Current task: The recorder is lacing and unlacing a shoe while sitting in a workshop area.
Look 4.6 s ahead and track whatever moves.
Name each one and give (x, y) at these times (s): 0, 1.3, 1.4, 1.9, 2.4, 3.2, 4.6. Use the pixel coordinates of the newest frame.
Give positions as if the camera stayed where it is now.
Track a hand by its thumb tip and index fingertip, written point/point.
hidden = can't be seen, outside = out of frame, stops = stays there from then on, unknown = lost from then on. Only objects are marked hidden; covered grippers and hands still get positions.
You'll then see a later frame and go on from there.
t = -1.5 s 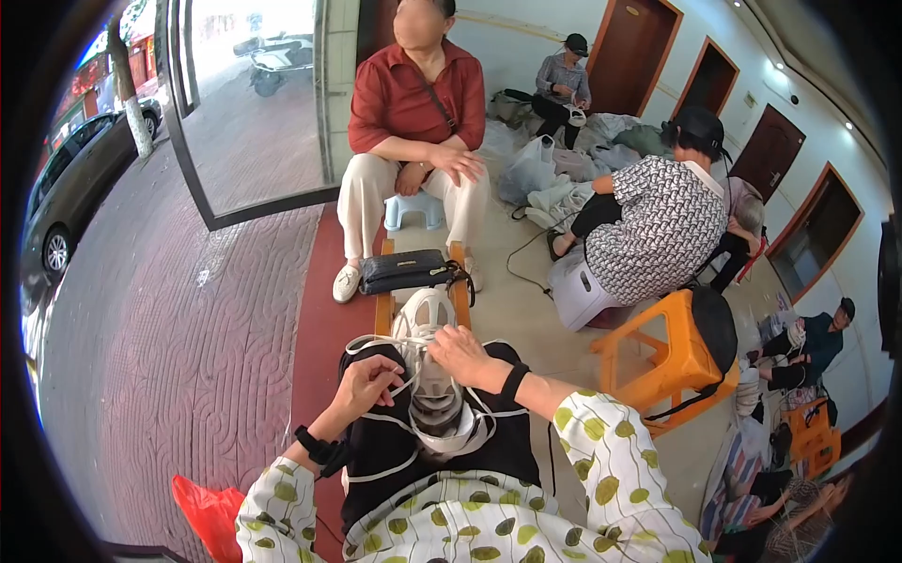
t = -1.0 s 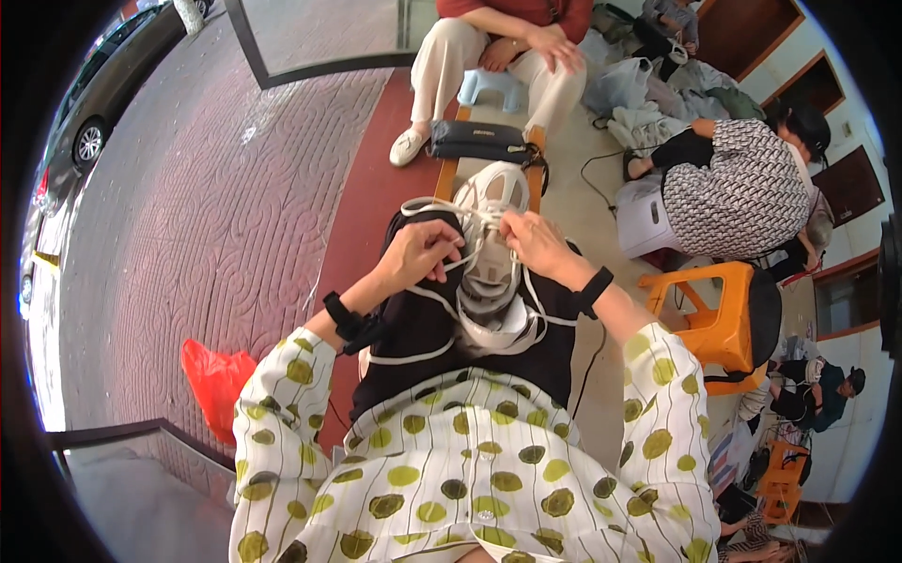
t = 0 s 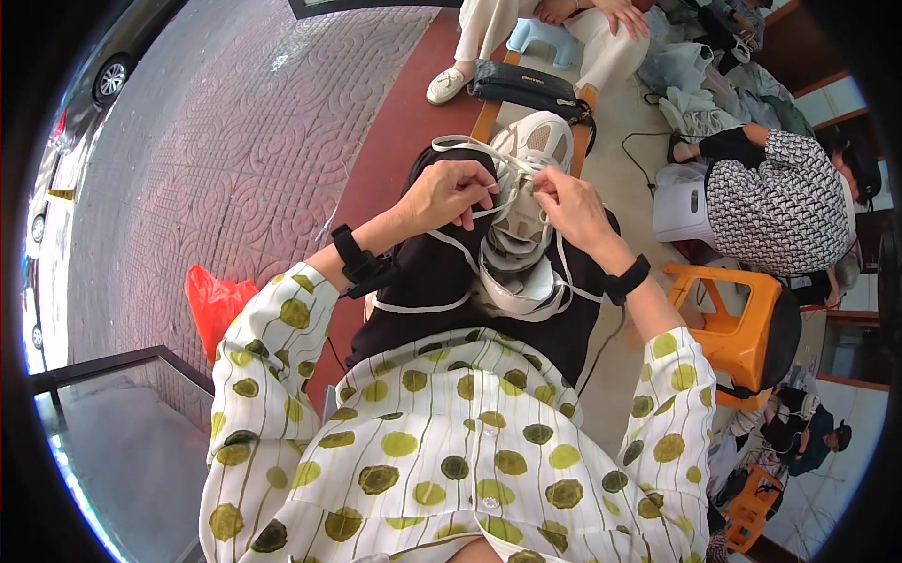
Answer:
white shoelace: (513, 170) (548, 178) (544, 182) (537, 189) (537, 177) (533, 175) (529, 175)
left hand: (483, 190)/(492, 192) (516, 175)/(512, 173) (511, 178)/(508, 176) (514, 179)/(511, 177) (523, 184)/(518, 181) (517, 185)/(516, 179) (508, 179)/(513, 164)
right hand: (540, 195)/(543, 188) (531, 254)/(528, 251) (528, 255)/(524, 252) (549, 224)/(549, 221) (546, 224)/(547, 211) (538, 215)/(545, 189) (533, 204)/(533, 193)

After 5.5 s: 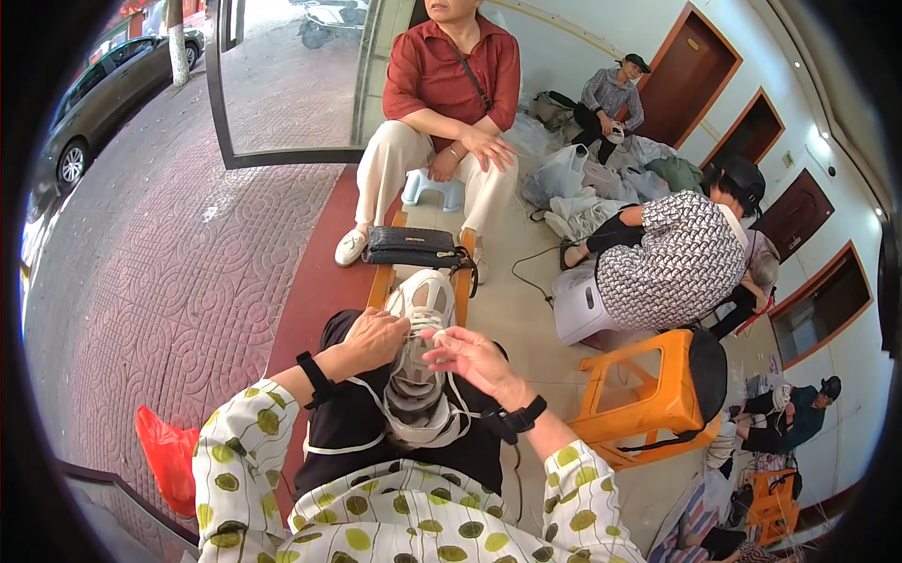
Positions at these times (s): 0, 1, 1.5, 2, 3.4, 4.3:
white shoelace: (423, 328) (436, 341) (433, 333) (432, 336) (442, 343) (430, 331)
left hand: (401, 340)/(399, 336) (411, 304)/(415, 306) (407, 315)/(411, 314) (402, 334)/(411, 325) (413, 344)/(418, 317) (399, 357)/(409, 338)
right hand: (443, 338)/(431, 347) (537, 388)/(541, 386) (466, 361)/(463, 354) (467, 359)/(467, 358) (542, 394)/(538, 386) (458, 346)/(457, 340)

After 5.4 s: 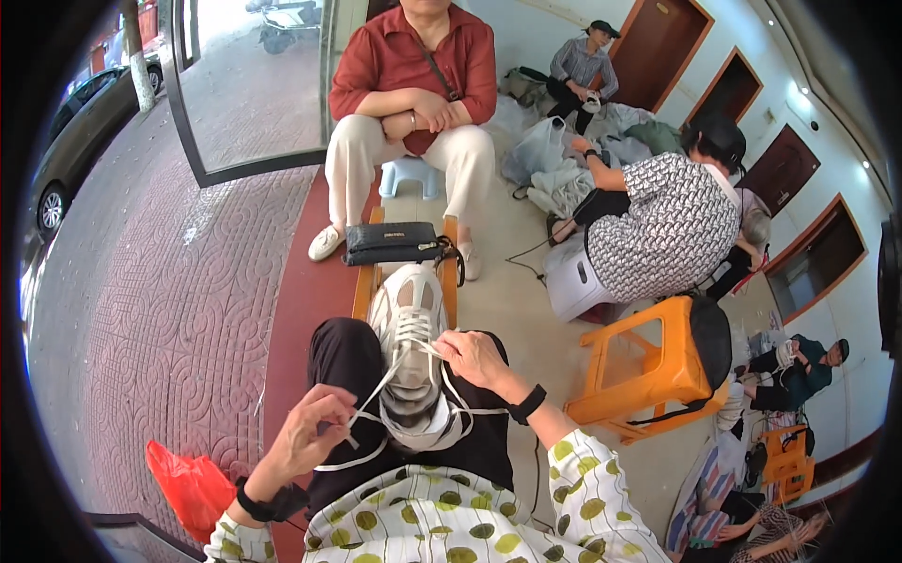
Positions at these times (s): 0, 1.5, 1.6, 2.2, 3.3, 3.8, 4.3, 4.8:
left hand: (341, 432)/(345, 427) (368, 359)/(365, 342) (375, 360)/(372, 343) (383, 345)/(380, 346) (375, 345)/(375, 357) (383, 348)/(384, 348) (384, 350)/(384, 350) (354, 329)/(363, 337)
right hand: (436, 344)/(445, 348) (443, 329)/(446, 329) (441, 332)/(444, 332) (443, 332)/(447, 328) (444, 331)/(450, 329) (447, 326)/(449, 318) (451, 318)/(456, 321) (446, 326)/(452, 328)

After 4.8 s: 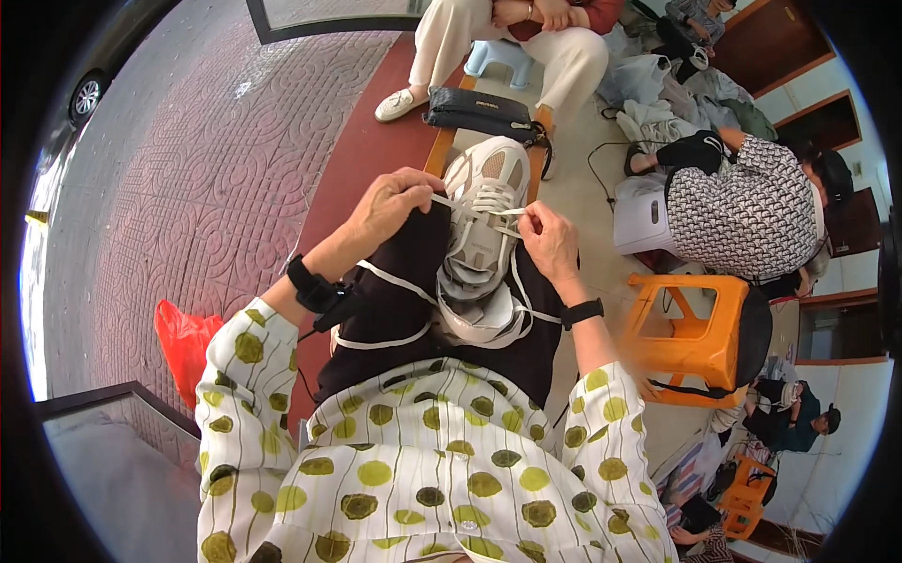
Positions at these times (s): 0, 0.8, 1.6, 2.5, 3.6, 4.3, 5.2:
left hand: (428, 190)/(434, 203) (443, 211)/(452, 195) (447, 221)/(456, 206) (452, 216)/(461, 203) (454, 223)/(458, 213) (460, 219)/(456, 214) (420, 187)/(410, 189)
right hand: (525, 216)/(530, 220) (517, 222)/(523, 225) (496, 233)/(496, 235) (497, 233)/(499, 229) (492, 235)/(496, 231) (492, 231)/(497, 228) (515, 224)/(514, 217)

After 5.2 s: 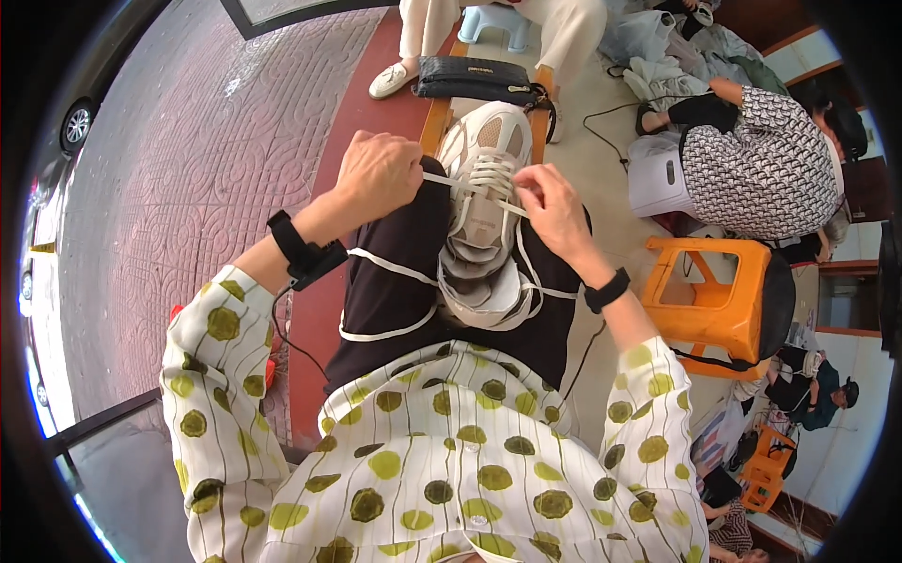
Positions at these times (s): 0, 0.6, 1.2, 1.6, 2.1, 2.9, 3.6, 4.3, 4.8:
white and beige sneaker: (483, 214) (485, 210) (483, 204) (482, 204) (470, 191) (478, 203) (483, 199) stops
white shoelace: (486, 186) (489, 187) (488, 183) (486, 185) (471, 170) (483, 184) (487, 182) (493, 177) (488, 168)
left hand: (415, 162)/(405, 165) (458, 205)/(454, 178) (461, 202)/(454, 173) (461, 208)/(455, 178) (432, 196)/(436, 164) (433, 200)/(437, 186) (441, 201)/(441, 187) (441, 197)/(443, 186) (434, 181)/(438, 172)
right hand: (521, 192)/(519, 185) (511, 227)/(513, 192) (509, 220)/(519, 183) (504, 219)/(514, 183) (476, 204)/(492, 168) (518, 213)/(516, 201) (529, 213)/(526, 200) (493, 216)/(518, 183) (497, 200)/(514, 185)

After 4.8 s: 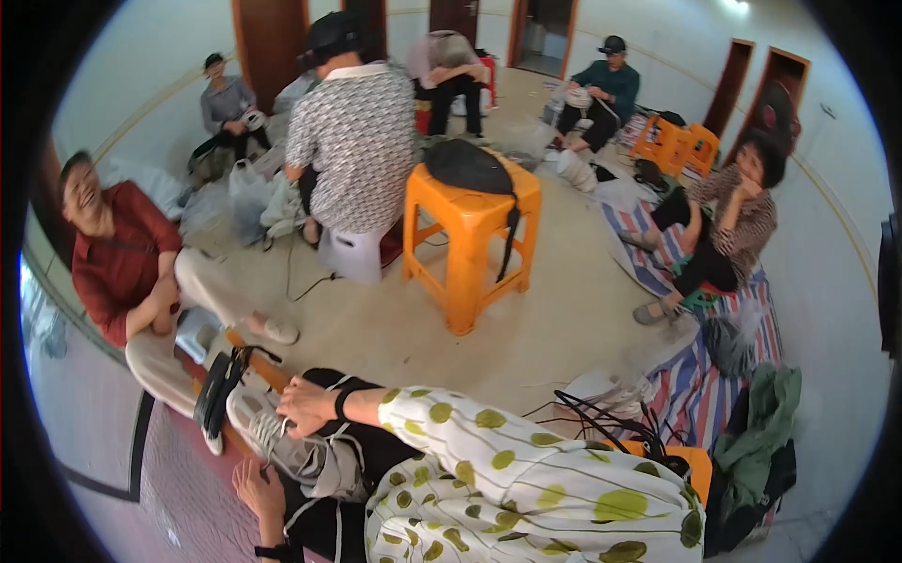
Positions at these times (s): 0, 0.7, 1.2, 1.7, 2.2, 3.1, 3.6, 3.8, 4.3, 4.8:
right hand: (295, 434)/(290, 414) (296, 431)/(286, 411) (298, 427)/(287, 409) (304, 429)/(290, 410) (306, 434)/(291, 413) (305, 436)/(291, 418) (298, 432)/(288, 415) (297, 432)/(289, 414) (295, 431)/(287, 417) (270, 389)/(266, 388)

